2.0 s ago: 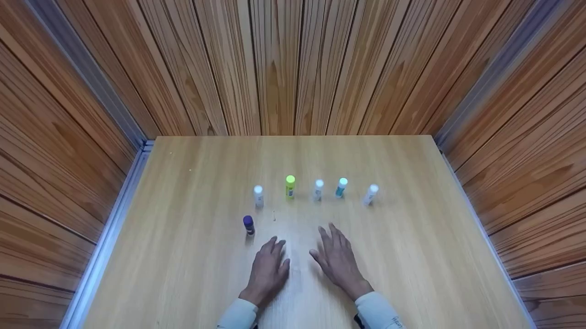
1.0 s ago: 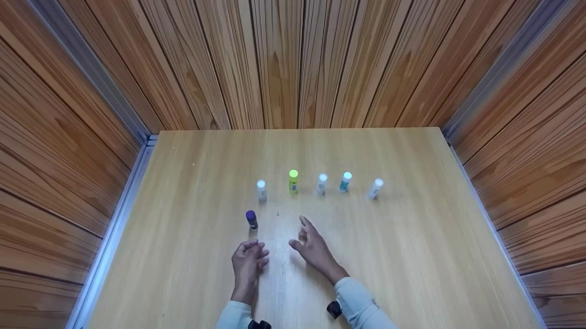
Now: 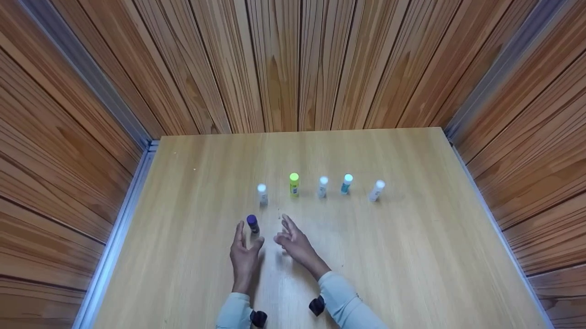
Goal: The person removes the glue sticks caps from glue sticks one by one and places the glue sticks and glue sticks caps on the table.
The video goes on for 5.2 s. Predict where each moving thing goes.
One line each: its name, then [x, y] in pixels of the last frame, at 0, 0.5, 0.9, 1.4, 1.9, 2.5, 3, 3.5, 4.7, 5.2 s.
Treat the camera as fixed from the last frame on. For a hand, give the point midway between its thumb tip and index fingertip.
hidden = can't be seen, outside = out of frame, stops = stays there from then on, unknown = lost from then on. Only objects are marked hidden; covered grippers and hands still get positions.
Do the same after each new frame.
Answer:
dark purple glue stick: [255, 228] [254, 228] [252, 228] [252, 229] [260, 230] [273, 226] [286, 224] [291, 225] stops
purple glue stick cap: [252, 219] [251, 220] [252, 220] [254, 220] [262, 221] [277, 218] [292, 216] stops
left hand: [255, 230] [256, 227] [257, 224] [259, 225] [268, 226] [282, 222] [295, 221] [299, 221] stops
right hand: [284, 225] [273, 222] [266, 220] [258, 218] [264, 220] [279, 217] [295, 215] stops

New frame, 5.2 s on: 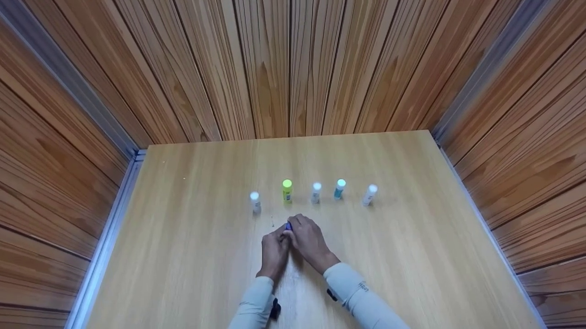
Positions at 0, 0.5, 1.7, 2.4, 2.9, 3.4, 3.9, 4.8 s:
purple glue stick cap: [288, 227] [288, 227] hidden [287, 227] [297, 223] [307, 218] [317, 214] [309, 235]
right hand: [290, 226] [290, 227] [291, 228] [292, 228] [292, 231] [292, 224] [319, 212] [312, 237]

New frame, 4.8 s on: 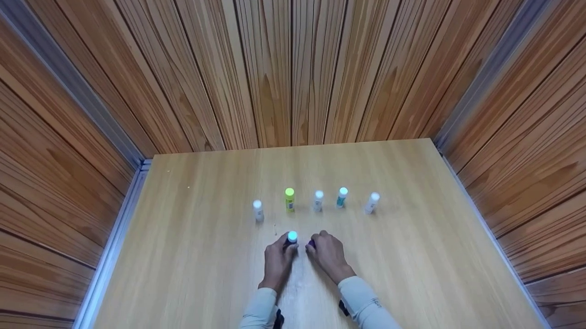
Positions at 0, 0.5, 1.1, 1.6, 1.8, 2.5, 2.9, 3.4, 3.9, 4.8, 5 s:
left hand: [299, 239] [299, 238] [295, 240] [281, 226] [282, 218] [283, 207] [283, 201] [286, 196] [291, 196] [297, 203] [297, 206]
right hand: [314, 245] [313, 245] [313, 228] [311, 219] [307, 216] [304, 209] [304, 205] [301, 202] stops

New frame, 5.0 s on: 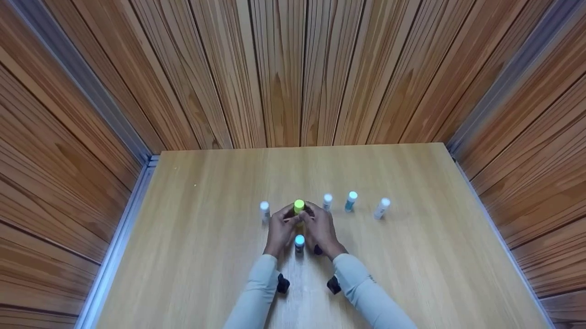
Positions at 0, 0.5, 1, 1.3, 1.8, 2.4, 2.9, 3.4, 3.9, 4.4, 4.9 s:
lime green glue stick: [299, 213] [300, 223] [301, 228] [301, 229] [301, 230] [301, 227] stops
lime green glue stick cap: [299, 205] [302, 214] [303, 220] [303, 221] [302, 220] [303, 217] [301, 219] [310, 216] [322, 227] [321, 232] [320, 227]
left hand: [305, 209] [307, 218] [308, 223] [308, 224] [309, 225] [307, 222] stops
right hand: [306, 206] [304, 214] [304, 220] [306, 220] [305, 220] [304, 218] [305, 220] [311, 217] [325, 227] stops

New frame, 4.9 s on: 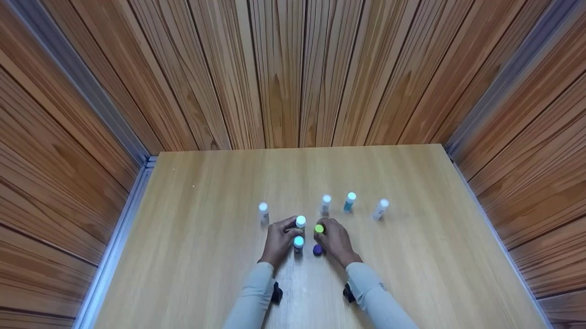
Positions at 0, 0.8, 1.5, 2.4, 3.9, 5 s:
white glue stick: [326, 207] [326, 207] [326, 207] [326, 207] [317, 206] [299, 205]
white glue stick cap: [327, 198] [327, 198] [327, 198] [327, 198] [323, 197] [311, 199]
left hand: [305, 223] [303, 224] [290, 227] [291, 211] [295, 206] [304, 205]
right hand: [321, 231] [325, 225] [330, 223] [333, 208] [324, 198] [310, 201]

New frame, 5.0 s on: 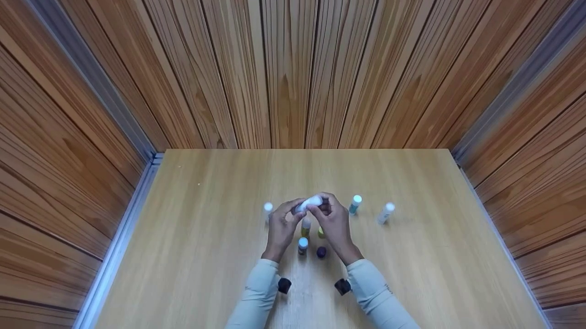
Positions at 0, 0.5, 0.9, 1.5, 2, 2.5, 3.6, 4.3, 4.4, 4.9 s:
white glue stick: [305, 206] [305, 210] [308, 221] [308, 252] [306, 279] [303, 284] [301, 272] stops
white glue stick cap: [317, 200] [319, 207] [322, 220] [322, 251] [314, 275] [309, 281] [321, 273] stops
left hand: [309, 207] [309, 210] [311, 222] [312, 253] [317, 276] [314, 279] [308, 270] stops
right hand: [316, 202] [322, 208] [325, 221] [324, 251] [314, 272] [309, 280] [324, 273] [324, 271] [324, 272] [343, 256]

